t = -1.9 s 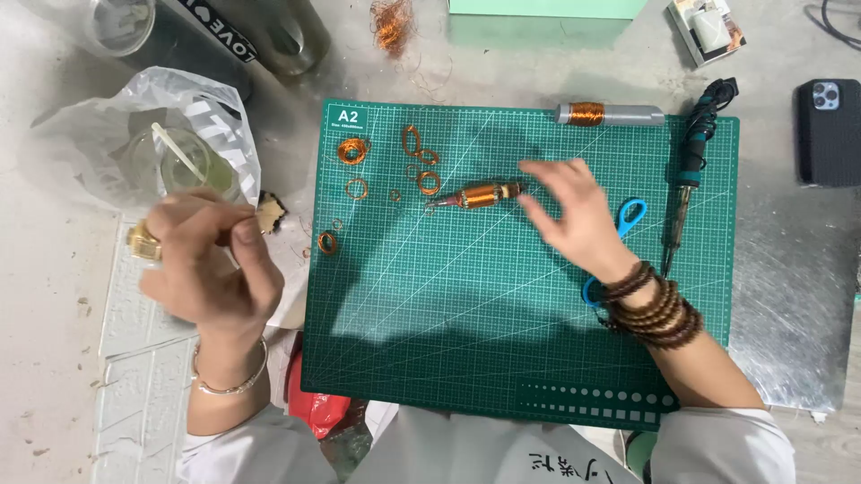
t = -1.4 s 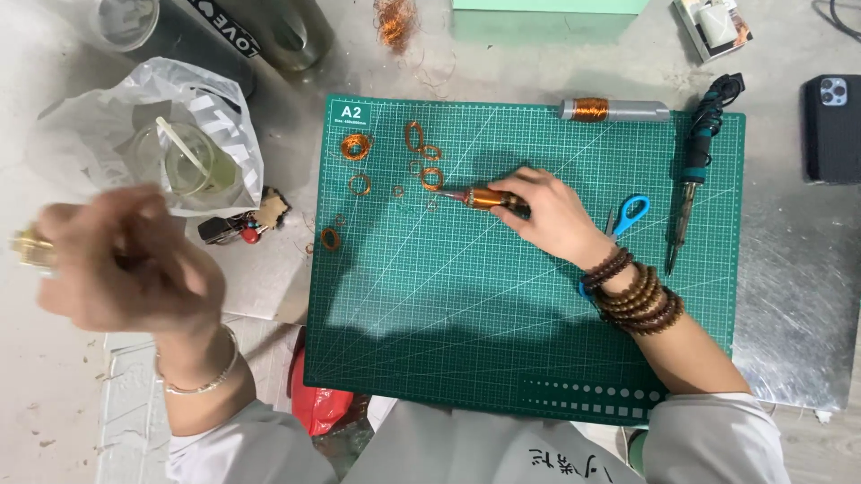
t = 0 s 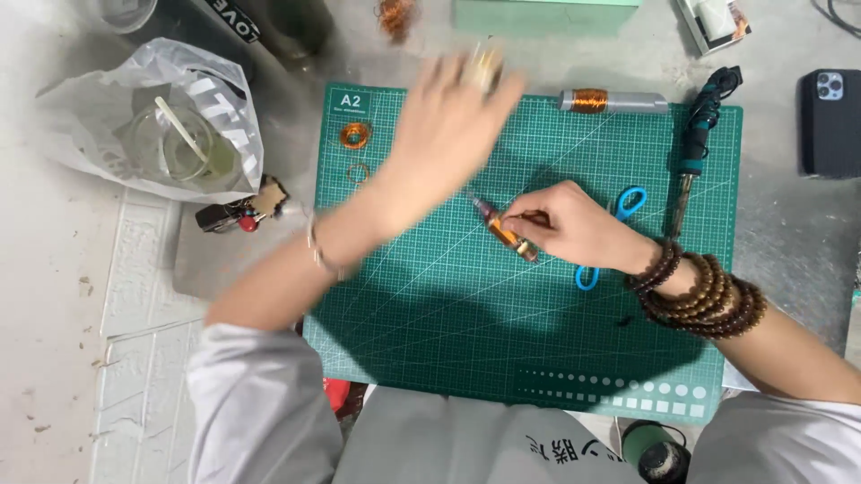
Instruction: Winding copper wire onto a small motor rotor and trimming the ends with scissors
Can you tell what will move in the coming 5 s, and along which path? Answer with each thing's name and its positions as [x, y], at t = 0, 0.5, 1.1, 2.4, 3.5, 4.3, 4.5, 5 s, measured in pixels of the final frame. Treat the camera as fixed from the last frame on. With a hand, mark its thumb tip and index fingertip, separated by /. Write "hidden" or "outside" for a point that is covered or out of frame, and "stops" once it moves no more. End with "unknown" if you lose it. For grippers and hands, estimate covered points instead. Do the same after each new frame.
left hand: [499, 96]/[513, 96] [524, 258]/[508, 219] [489, 249]/[499, 210] [492, 249]/[491, 214] [488, 243]/[488, 212] stops
right hand: [506, 223]/[503, 236] [521, 252]/[512, 271] [568, 216]/[582, 202] [618, 250]/[627, 266] [589, 226]/[612, 254] [603, 214]/[624, 249] [603, 223]/[607, 246] [569, 208]/[572, 176]

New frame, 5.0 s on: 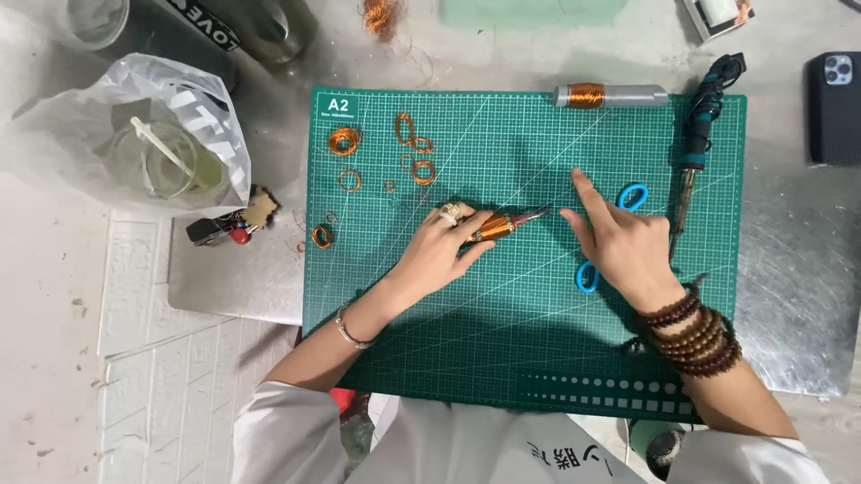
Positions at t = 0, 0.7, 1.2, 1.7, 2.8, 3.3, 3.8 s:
copper-wound motor rotor: [496, 226] [496, 232] [494, 228] [486, 221] [463, 203] stops
left hand: [490, 243]/[488, 216] [488, 245]/[489, 219] [489, 246]/[486, 215] [483, 240]/[478, 208] [464, 219]/[448, 199] [478, 216]/[450, 191] [476, 212]/[469, 187]
right hand: [573, 209]/[576, 176] [573, 230]/[589, 255] [596, 269]/[579, 279] [649, 300]/[639, 313] unknown

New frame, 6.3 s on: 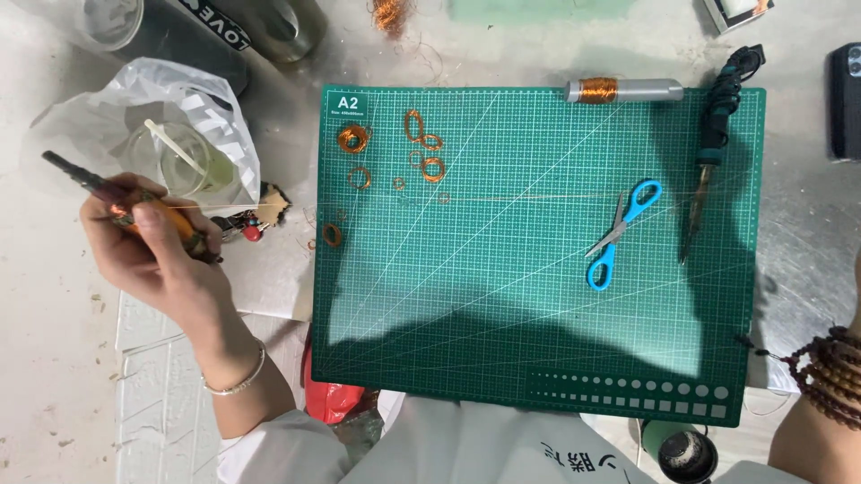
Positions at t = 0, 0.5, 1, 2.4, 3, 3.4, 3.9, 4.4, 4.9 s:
copper-wound motor rotor: [159, 219] [123, 222] [319, 208] [440, 199] stops
thin copper wire strand: [498, 198] [479, 198] [548, 195] [598, 197] [593, 177] [590, 165] [582, 180] [584, 185] [581, 171]
left hand: [140, 200]/[145, 199] [97, 201]/[109, 205] [346, 196]/[338, 178] [577, 207]/[585, 189] [563, 190]/[577, 170] [557, 170]/[556, 159] [573, 188]/[575, 178] [580, 188]/[581, 175] [575, 178]/[573, 167]

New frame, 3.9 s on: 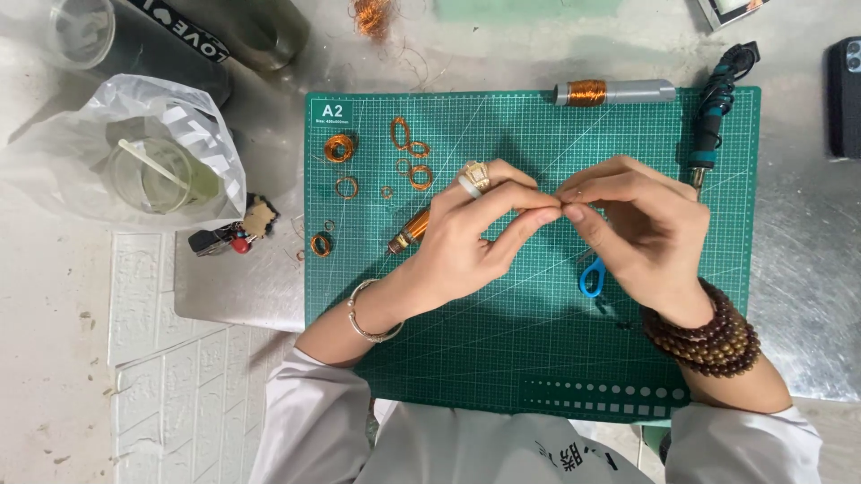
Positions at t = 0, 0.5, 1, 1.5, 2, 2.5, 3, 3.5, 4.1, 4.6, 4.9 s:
thin copper wire strand: [561, 204] [564, 208] [561, 194] [556, 189] [553, 193] [560, 207] [553, 203] [551, 221] [512, 253] [528, 263] [525, 278]
left hand: [551, 214]/[554, 203] [559, 213]/[558, 201] [554, 201]/[552, 191] [552, 193]/[547, 193] [536, 197]/[552, 197] [535, 204]/[550, 203] [541, 206]/[534, 200] [539, 234]/[527, 223] [498, 260]/[493, 250] [513, 264]/[518, 261] [517, 293]/[514, 301]
right hand: [567, 208]/[568, 200] [566, 200]/[572, 200] [568, 186]/[570, 210] [562, 182]/[559, 209] [558, 191]/[546, 185] [568, 190]/[570, 200] [651, 151]/[649, 109] [563, 220]/[564, 223] [606, 229]/[605, 194] [540, 268]/[534, 261] [544, 276]/[532, 267]

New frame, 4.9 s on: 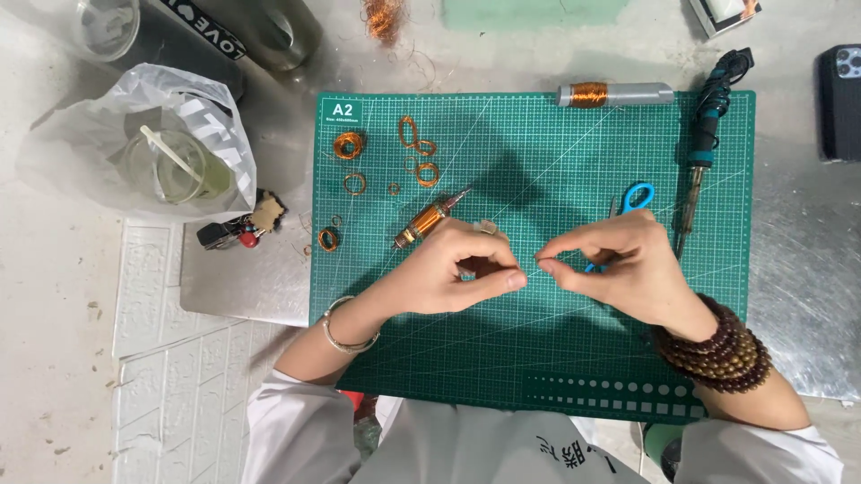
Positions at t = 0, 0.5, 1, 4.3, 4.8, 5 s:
thin copper wire strand: [530, 266] [539, 233] [546, 225] [545, 236] [554, 256] [555, 243]
left hand: [523, 280]/[520, 287] [518, 240]/[530, 226] [478, 228]/[484, 221] [239, 194]/[242, 197] [268, 220]/[267, 223] [290, 232]/[293, 220]
right hand: [548, 265]/[537, 255] [548, 239]/[539, 244] [620, 221]/[616, 235] unknown

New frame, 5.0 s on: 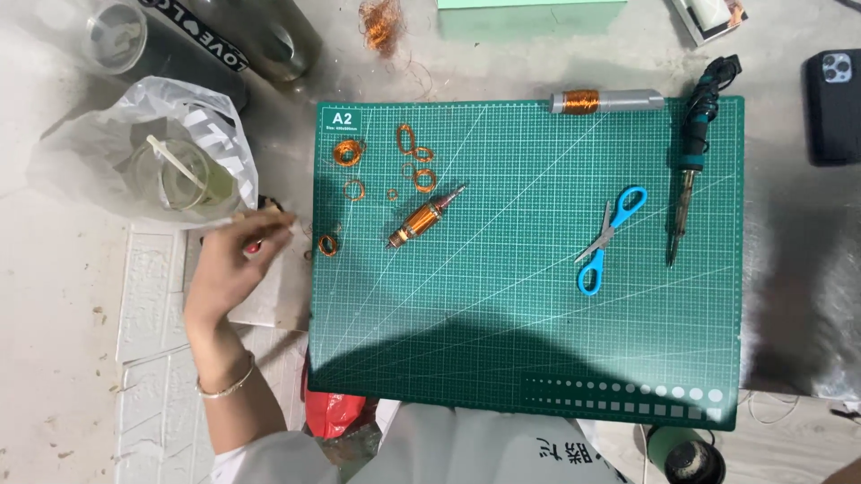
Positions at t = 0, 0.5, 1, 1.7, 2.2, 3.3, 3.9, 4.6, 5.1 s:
thin copper wire strand: [552, 242] [592, 226] [589, 177] [590, 192] [593, 185] [607, 135] [560, 152] [571, 190] [572, 151]
left hand: [292, 234]/[294, 223] [583, 259]/[584, 215] [567, 184]/[577, 173] [575, 196]/[582, 182] [564, 197]/[569, 188] [521, 148]/[516, 152] [546, 163]/[540, 153] [563, 200]/[556, 204] [549, 157]/[560, 140]

